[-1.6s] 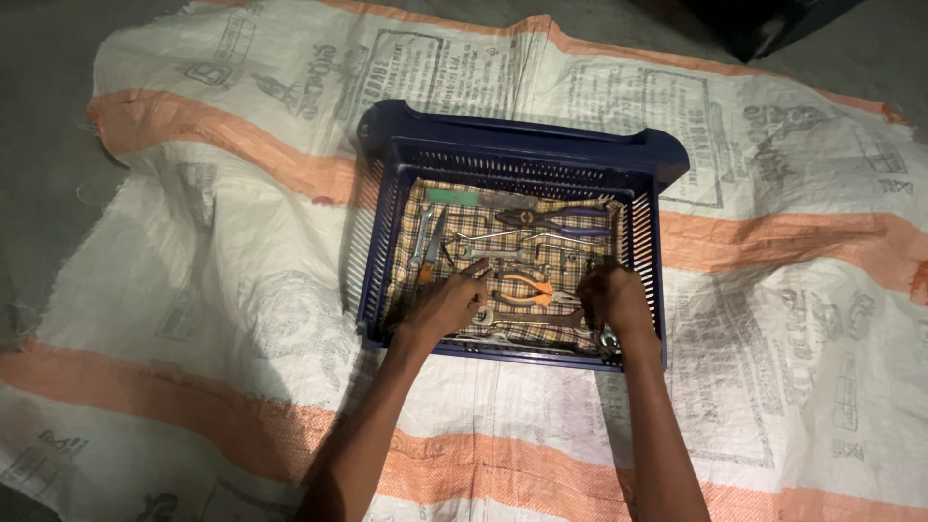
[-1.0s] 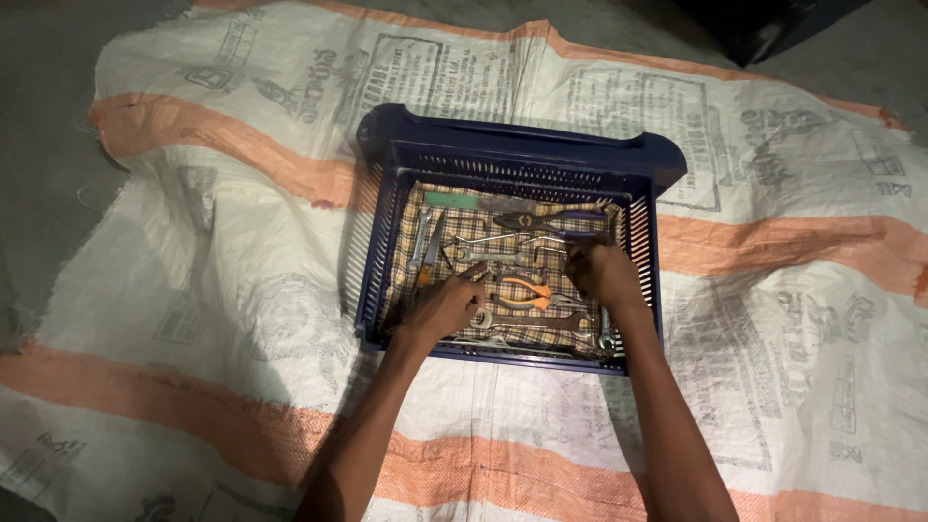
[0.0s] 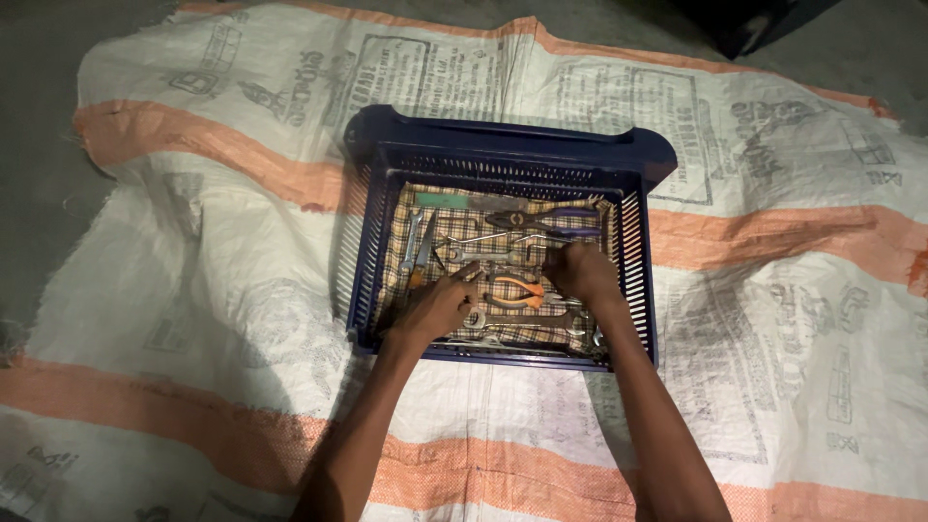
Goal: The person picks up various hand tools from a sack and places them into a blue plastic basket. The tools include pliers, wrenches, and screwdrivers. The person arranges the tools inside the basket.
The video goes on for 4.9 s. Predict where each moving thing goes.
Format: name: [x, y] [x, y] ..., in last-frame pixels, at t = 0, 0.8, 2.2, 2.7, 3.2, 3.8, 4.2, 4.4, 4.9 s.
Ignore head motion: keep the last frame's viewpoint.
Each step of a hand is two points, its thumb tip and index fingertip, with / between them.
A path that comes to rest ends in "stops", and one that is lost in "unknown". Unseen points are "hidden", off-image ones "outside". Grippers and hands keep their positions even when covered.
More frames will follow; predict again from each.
rusty brown two-pronged tool: [464, 273] [464, 273] [464, 273] [464, 273] [442, 288] [445, 287] [444, 294] [444, 294] [453, 295]
left hand: [463, 307]/[471, 309] [464, 305]/[465, 312] [436, 285]/[437, 287] [409, 281]/[417, 277] [433, 287]/[426, 283] [432, 290]/[428, 291] [439, 300]/[427, 295] [441, 310]/[419, 309] [448, 290]/[444, 256]
right hand: [542, 265]/[554, 265] [533, 276]/[538, 266] [535, 305]/[520, 275] [490, 308]/[485, 294] [446, 326]/[437, 318] [455, 321]/[447, 311] [452, 320]/[453, 298] [448, 318]/[451, 303] [503, 271]/[498, 250]

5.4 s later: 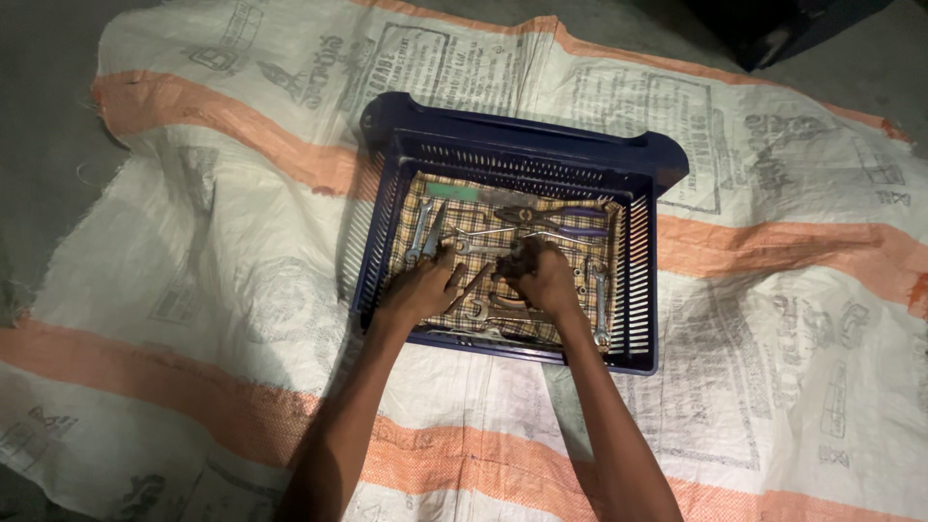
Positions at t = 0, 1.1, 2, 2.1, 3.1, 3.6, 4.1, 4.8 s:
orange-handled needle-nose pliers: [516, 300] hidden hidden hidden [534, 291] [518, 288] stops
left hand: [454, 291]/[449, 246] [448, 280]/[459, 265] [451, 286]/[467, 273] [451, 289]/[466, 274] [474, 308]/[488, 289] [466, 297]/[463, 302] [464, 293]/[467, 299] [477, 302]/[474, 286]
right hand: [511, 277]/[520, 240] [494, 310]/[491, 262] [485, 301]/[483, 260] [490, 291]/[491, 259] [572, 301]/[573, 291] [567, 290]/[575, 286] [574, 301]/[588, 318] [563, 288]/[575, 301]

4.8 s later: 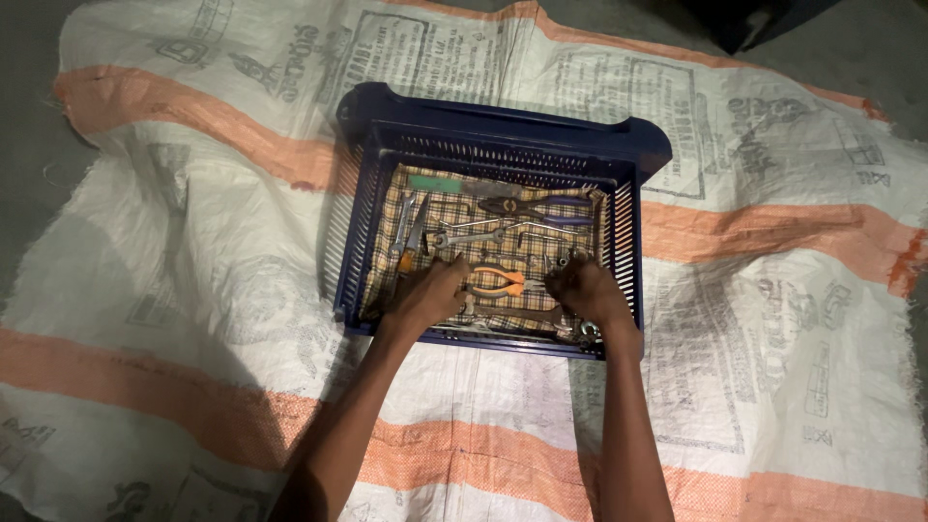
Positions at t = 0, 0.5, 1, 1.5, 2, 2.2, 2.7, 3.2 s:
left hand: [463, 297]/[460, 281] [444, 265]/[439, 239] [441, 275]/[431, 240] [443, 263]/[436, 238] [457, 244]/[444, 211] [456, 234]/[444, 199] [399, 226]/[397, 201] [350, 284]/[340, 260]
right hand: [549, 281]/[562, 293] [548, 293]/[539, 271] [467, 282]/[463, 239] [467, 268]/[466, 236] [470, 251]/[469, 215] [471, 249]/[466, 214] [512, 269]/[510, 243] [616, 304]/[643, 265]

